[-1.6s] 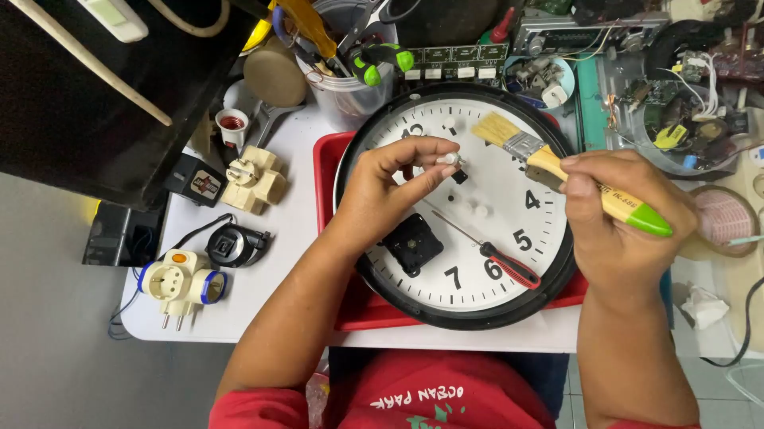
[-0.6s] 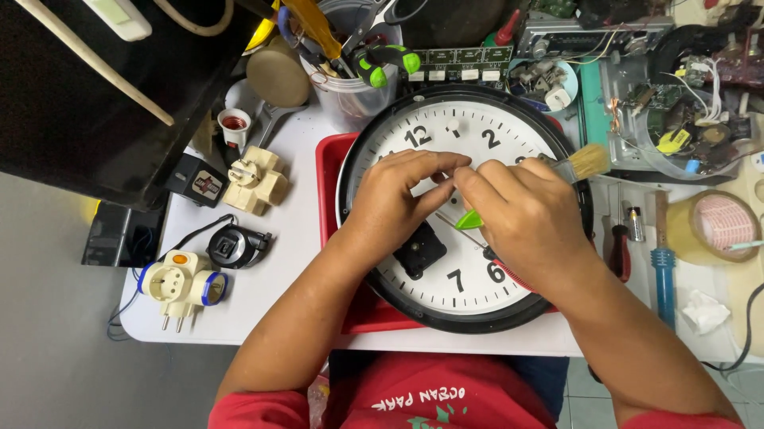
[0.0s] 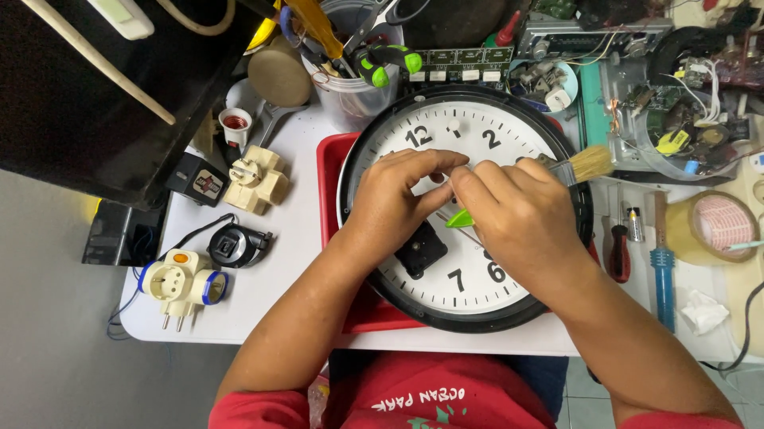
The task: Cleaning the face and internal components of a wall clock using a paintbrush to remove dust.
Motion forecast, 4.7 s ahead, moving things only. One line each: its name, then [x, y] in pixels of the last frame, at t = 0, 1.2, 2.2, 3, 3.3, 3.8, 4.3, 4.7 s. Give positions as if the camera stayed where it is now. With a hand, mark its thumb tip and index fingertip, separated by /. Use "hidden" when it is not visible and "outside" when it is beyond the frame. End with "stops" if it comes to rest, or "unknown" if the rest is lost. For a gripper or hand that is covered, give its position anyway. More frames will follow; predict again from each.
wooden paintbrush with green tip: [532, 187] [562, 181] [556, 187] [553, 197] [555, 213] [613, 172] [597, 159] [568, 168]
small white plastic gear: hidden [454, 160] [449, 160] [452, 157] [453, 160] [441, 144] [444, 144] [448, 155]
left hand: [463, 183]/[464, 164] [457, 170]/[456, 151] [453, 167]/[451, 151] [452, 165]/[452, 151] [452, 164]/[456, 151] [445, 153]/[445, 135] [443, 155]/[443, 136] [448, 167]/[449, 145]
right hand: [462, 170]/[463, 184] [528, 166]/[516, 137] [566, 185]/[548, 178] [551, 198]/[537, 188] [564, 216]/[541, 211] [636, 186]/[610, 165] [592, 150]/[584, 149] [569, 157]/[551, 163]

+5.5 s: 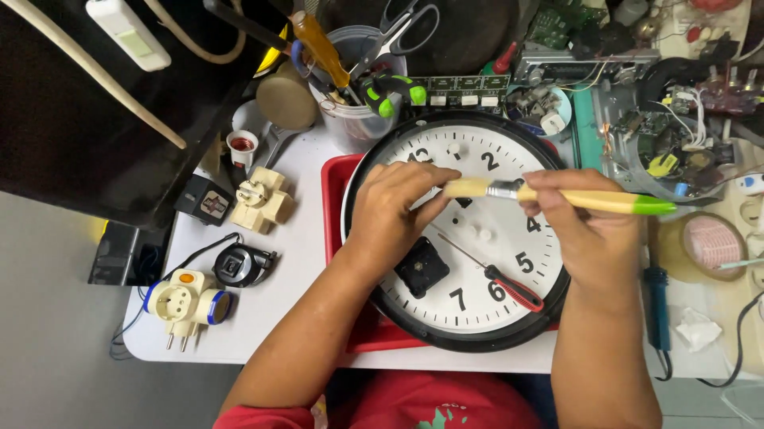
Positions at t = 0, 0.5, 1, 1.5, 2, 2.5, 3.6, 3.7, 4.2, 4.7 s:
wooden paintbrush with green tip: [555, 197] [559, 186] [569, 219] [560, 186] [566, 216] [575, 208] [521, 238] stops
small white plastic gear: [449, 187] [456, 186] [457, 187] [459, 189] [459, 189] [464, 192] [469, 204] [469, 205] hidden hidden
left hand: [453, 192]/[457, 177] [455, 190]/[456, 177] [453, 191]/[458, 179] [457, 193]/[460, 182] [457, 195]/[459, 181] [458, 194]/[465, 182] [473, 214]/[478, 194] stops
right hand: [544, 190]/[536, 179] [546, 177]/[544, 174] [565, 219]/[545, 215] [546, 179]/[543, 175] [560, 216]/[543, 206] [553, 193]/[540, 185] [475, 222]/[467, 211] stops

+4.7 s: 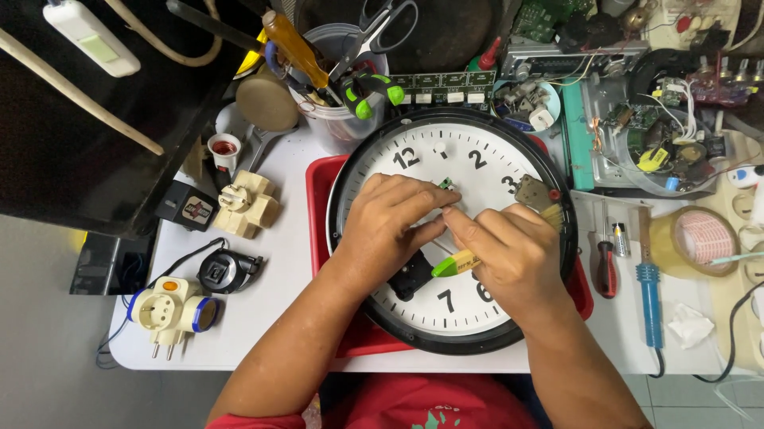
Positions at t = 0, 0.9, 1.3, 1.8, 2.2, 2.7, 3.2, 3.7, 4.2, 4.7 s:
wooden paintbrush with green tip: [504, 240] [512, 236] [558, 220] [554, 200] [554, 213] [550, 210] [630, 202] [623, 199] [604, 193] [591, 210]
small white plastic gear: hidden [448, 205] [439, 193] [437, 191] [438, 193] [438, 198] [413, 174] [413, 172] [397, 161] [424, 183]
left hand: [455, 216]/[456, 198] [450, 208]/[448, 196] [441, 200]/[437, 188] [440, 196]/[436, 186] [440, 202]/[440, 186] [440, 200]/[442, 185] [417, 184]/[415, 165] [417, 181]/[414, 166] [399, 170]/[394, 153] [426, 191]/[424, 177]
right hand: [455, 226]/[443, 211] [459, 236]/[459, 211] [561, 220]/[533, 200] [536, 194]/[535, 184] [537, 213]/[524, 207] [525, 200]/[519, 197] [613, 181]/[607, 186] [608, 177]/[602, 185] [594, 168]/[596, 180] [565, 190]/[561, 190]

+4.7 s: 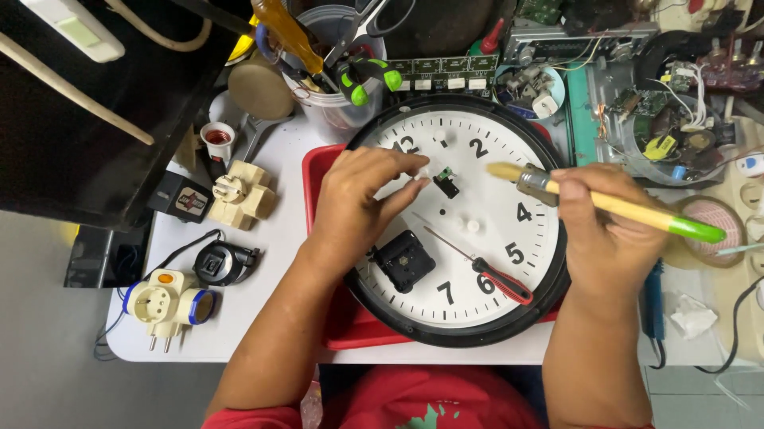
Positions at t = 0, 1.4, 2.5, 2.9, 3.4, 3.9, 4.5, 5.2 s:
wooden paintbrush with green tip: [597, 200] [538, 210] [541, 202] [540, 210] [538, 207] [561, 214] [499, 243] [497, 248]
small white plastic gear: [424, 173] [429, 179] [434, 183] [434, 186] [435, 183] [438, 184] [441, 194] [443, 205]
left hand: [426, 180]/[424, 166] [432, 180]/[432, 169] [434, 187]/[437, 173] [433, 186]/[436, 171] [433, 184]/[437, 172] [435, 186]/[440, 175] [447, 210]/[453, 198] [451, 211]/[457, 194]
right hand: [570, 179]/[566, 180] [523, 210]/[496, 198] [527, 191]/[518, 176] [525, 200]/[514, 184] [527, 200]/[506, 185] [553, 198]/[533, 184] [459, 218]/[441, 206] [455, 217]/[449, 213]

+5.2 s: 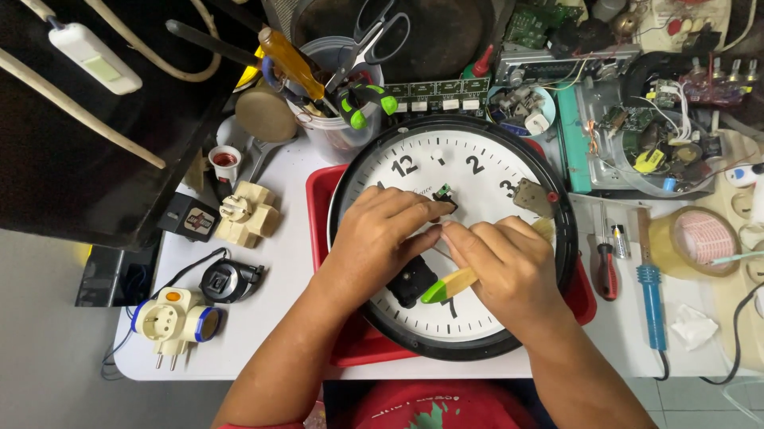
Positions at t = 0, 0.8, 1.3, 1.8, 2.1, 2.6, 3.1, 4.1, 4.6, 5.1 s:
wooden paintbrush with green tip: [489, 261] [492, 263] [574, 216] [527, 206] [527, 217] [533, 206] [530, 228] [529, 210] [526, 215] [531, 207]
small white plastic gear: [437, 220] [438, 222] [423, 194] [425, 196] stops
left hand: [445, 227]/[450, 211] [445, 224]/[446, 210] [427, 202]/[426, 185] stops
right hand: [449, 233]/[443, 228] [443, 238]/[443, 228] [573, 199]/[547, 198] [509, 199]/[506, 192] [517, 208]/[499, 204] [525, 193]/[510, 187] [527, 214]/[499, 214] [531, 195]/[503, 189] [531, 211]/[503, 198] [534, 202]/[506, 202]

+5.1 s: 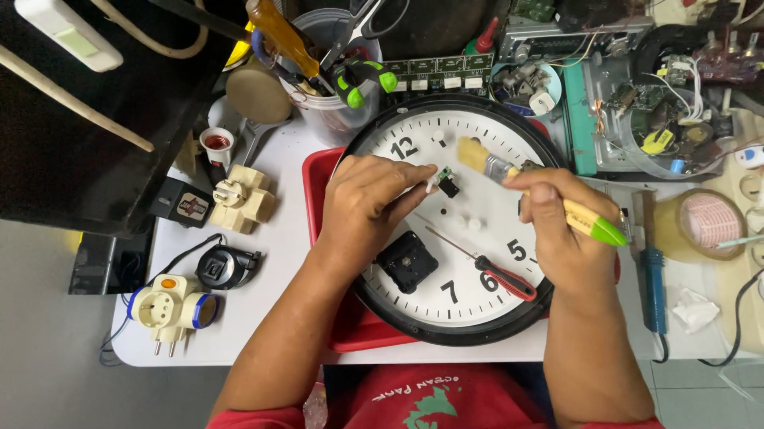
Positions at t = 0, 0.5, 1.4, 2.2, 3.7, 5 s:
wooden paintbrush with green tip: [540, 191] [534, 210] [533, 217] [481, 191] [543, 189] [531, 207]
small white plastic gear: [432, 181] [432, 181] [433, 184] [447, 198] [426, 175] [424, 181]
left hand: [430, 185]/[431, 173] [430, 183]/[433, 173] [432, 185]/[435, 174] [447, 202]/[450, 187] [428, 184]/[425, 167] [426, 184]/[429, 169]
right hand: [543, 185]/[513, 185] [550, 209]/[502, 219] [547, 208]/[503, 227] [457, 213]/[449, 205] [534, 194]/[522, 164] [538, 202]/[498, 199]

